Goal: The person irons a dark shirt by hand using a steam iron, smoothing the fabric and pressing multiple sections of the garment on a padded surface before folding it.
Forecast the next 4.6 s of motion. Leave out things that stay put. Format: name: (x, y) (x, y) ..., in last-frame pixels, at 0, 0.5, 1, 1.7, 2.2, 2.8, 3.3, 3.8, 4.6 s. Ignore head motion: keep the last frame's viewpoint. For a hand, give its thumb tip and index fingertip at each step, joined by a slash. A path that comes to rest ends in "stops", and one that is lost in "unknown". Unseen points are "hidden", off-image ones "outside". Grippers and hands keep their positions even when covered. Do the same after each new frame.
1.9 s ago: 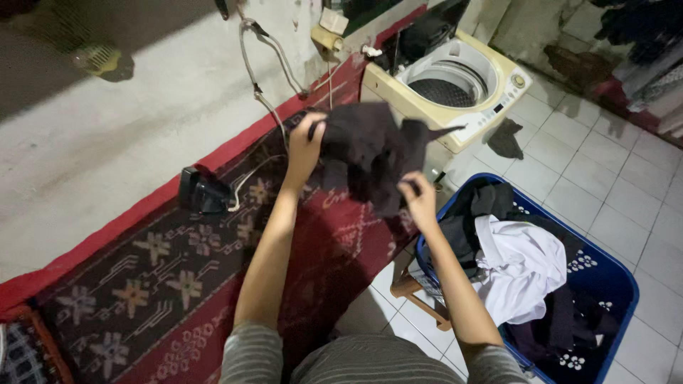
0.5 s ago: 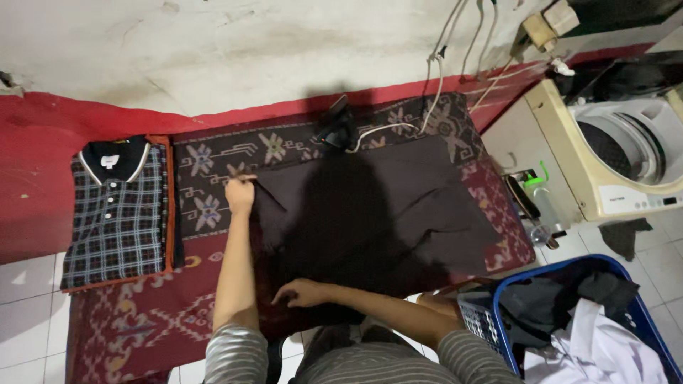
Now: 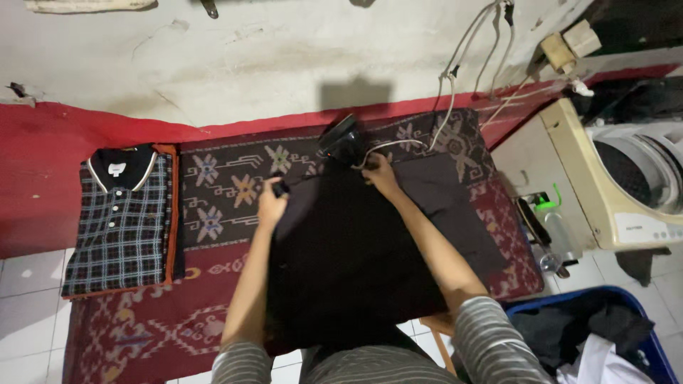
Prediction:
dark shirt: (368, 245) (375, 247) (386, 241) (388, 243) (379, 244) (357, 233) (360, 231) (362, 228) (365, 205)
black corded iron: (344, 141) (376, 137) (485, 150) (497, 173) stops
left hand: (285, 195)/(277, 179) (323, 205)/(318, 197) (321, 201)/(317, 193) (322, 200)/(317, 188) (307, 202)/(301, 188) (251, 166)/(242, 165) (307, 179)/(288, 162) (291, 233)/(274, 213) (372, 295)/(360, 264)
right hand: (361, 168)/(367, 152) (387, 141)/(392, 134) (497, 151)/(500, 148) (498, 187)/(512, 180) (405, 182)/(402, 168) (398, 150)/(395, 142) (353, 172)/(354, 156) (406, 210)/(409, 189) (419, 292)/(413, 272)

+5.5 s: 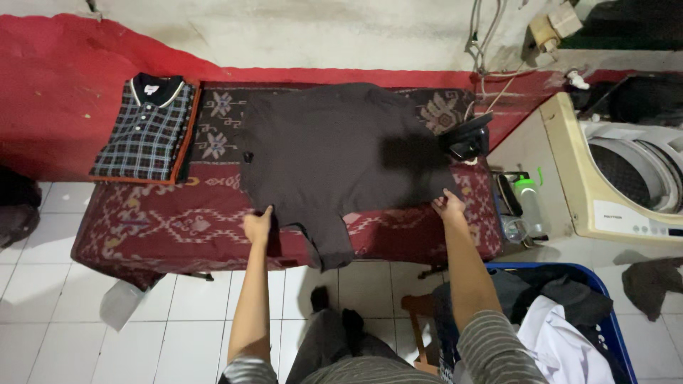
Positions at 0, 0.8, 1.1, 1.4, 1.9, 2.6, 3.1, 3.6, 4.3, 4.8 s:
dark shirt: (336, 155) (333, 167) (336, 168) (334, 171) (331, 178) (333, 181) (333, 177) (329, 174) (332, 175) (325, 173)
left hand: (271, 204)/(257, 213) (235, 209)/(229, 213) (246, 211)/(236, 212) (245, 197)/(233, 212) (227, 170)/(219, 175) (250, 162)/(227, 160) (262, 160)/(237, 153) (292, 176)/(278, 154) (305, 198)/(298, 177) (291, 220)/(282, 202)
right hand: (443, 184)/(444, 187) (437, 228)/(441, 226) (438, 224)/(450, 222) (425, 211)/(451, 209) (430, 172)/(439, 177) (423, 160)/(434, 163) (408, 165)/(430, 156) (368, 168)/(370, 151) (362, 191)/(366, 171) (421, 207)/(444, 209)

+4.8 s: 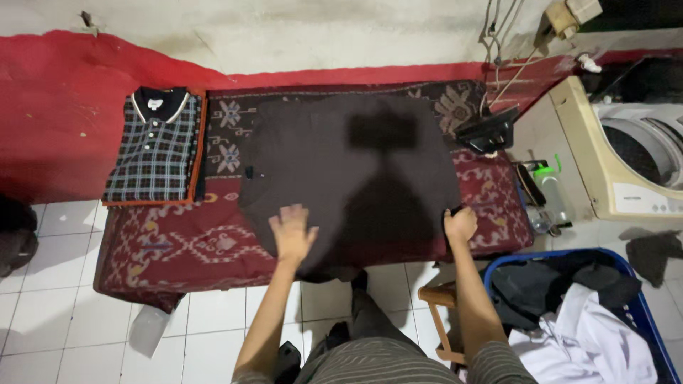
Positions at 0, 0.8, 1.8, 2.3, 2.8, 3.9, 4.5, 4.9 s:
black corded iron: (488, 131) (488, 131) (488, 131) (488, 131) (488, 131) (488, 131) (483, 128) (422, 186)
left hand: (314, 231)/(303, 213) (352, 236)/(373, 227) (283, 217)/(258, 201) (352, 234)/(340, 212) (267, 234)/(241, 233) (378, 196)/(367, 174) (377, 195)/(369, 172) (361, 192)/(356, 176)
right hand: (444, 206)/(466, 206) (459, 221)/(468, 212) (442, 202)/(451, 183) (382, 221)/(383, 201) (391, 218)/(393, 197) (461, 175)/(475, 167) (490, 130)/(496, 130) (421, 184)/(438, 175)

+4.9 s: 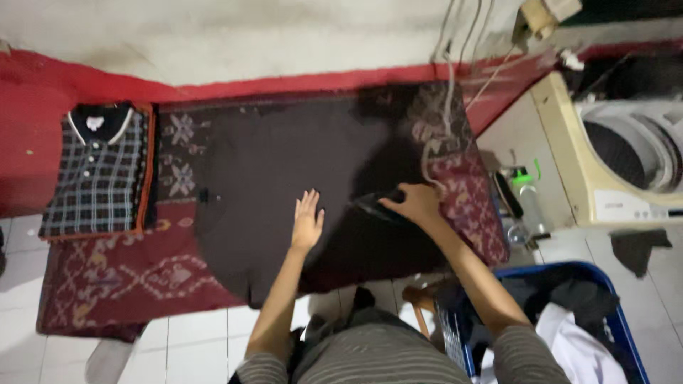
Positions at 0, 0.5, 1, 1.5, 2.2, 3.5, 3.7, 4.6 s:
black corded iron: (384, 205) (349, 245) (358, 253) (353, 253) (361, 247) (406, 241) (377, 244) (386, 227)
left hand: (322, 211)/(316, 193) (275, 240)/(265, 222) (274, 243)/(263, 225) (271, 247)/(262, 228) (267, 247)/(263, 229) (269, 244)/(263, 226) (276, 235)/(264, 220) (280, 227)/(272, 211)
right hand: (384, 202)/(403, 190) (342, 249)/(357, 234) (348, 256)/(363, 235) (343, 252)/(359, 237) (351, 248)/(371, 236) (389, 230)/(408, 225) (365, 242)/(388, 237) (379, 220)/(401, 217)

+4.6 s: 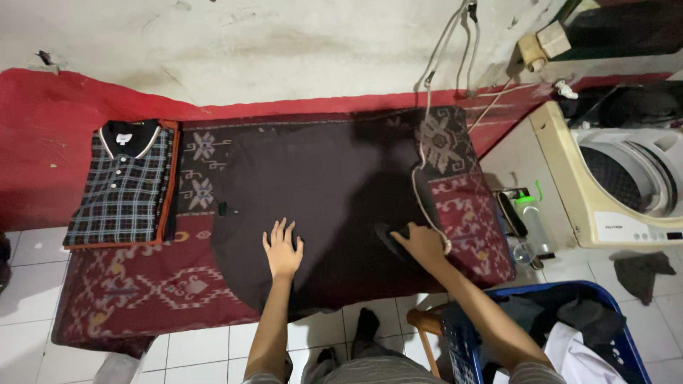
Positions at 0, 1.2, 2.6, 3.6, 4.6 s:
black corded iron: (400, 241) (434, 223) (394, 207) (391, 222) (386, 249)
right hand: (394, 234)/(415, 233) (421, 208)/(436, 207) (385, 202)/(400, 189) (384, 230)/(393, 213) (379, 254)/(392, 241)

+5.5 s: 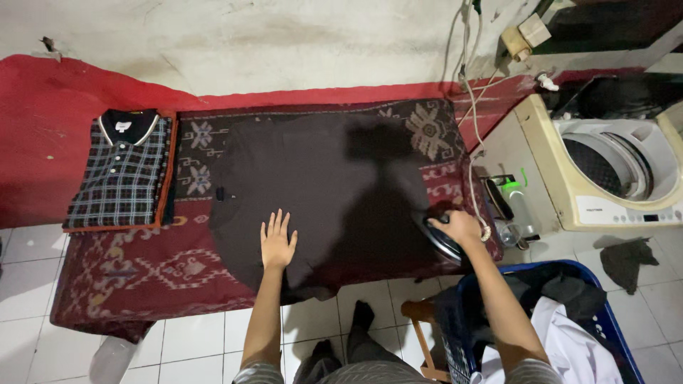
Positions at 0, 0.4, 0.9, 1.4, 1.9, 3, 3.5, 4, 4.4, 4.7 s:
black corded iron: (440, 234) (368, 225) (365, 221) (371, 183) (359, 234) (354, 193) (341, 217) (332, 230) (332, 189) (323, 214)
left hand: (295, 232)/(286, 213) (293, 234)/(286, 216) (291, 234)/(285, 217) (290, 234)/(285, 217) (286, 236)/(284, 221) (261, 235)/(251, 219) (259, 238)/(251, 221) (253, 237)/(250, 222) (253, 238)/(250, 224) (249, 239)/(244, 226)
right hand: (428, 222)/(445, 219) (367, 228)/(377, 214) (363, 223)/(374, 214) (364, 178)/(378, 174) (354, 240)/(366, 226) (344, 184)/(362, 180) (332, 223)/(351, 214) (326, 238)/(338, 225) (322, 192)/(341, 185) (317, 221)/(332, 211)

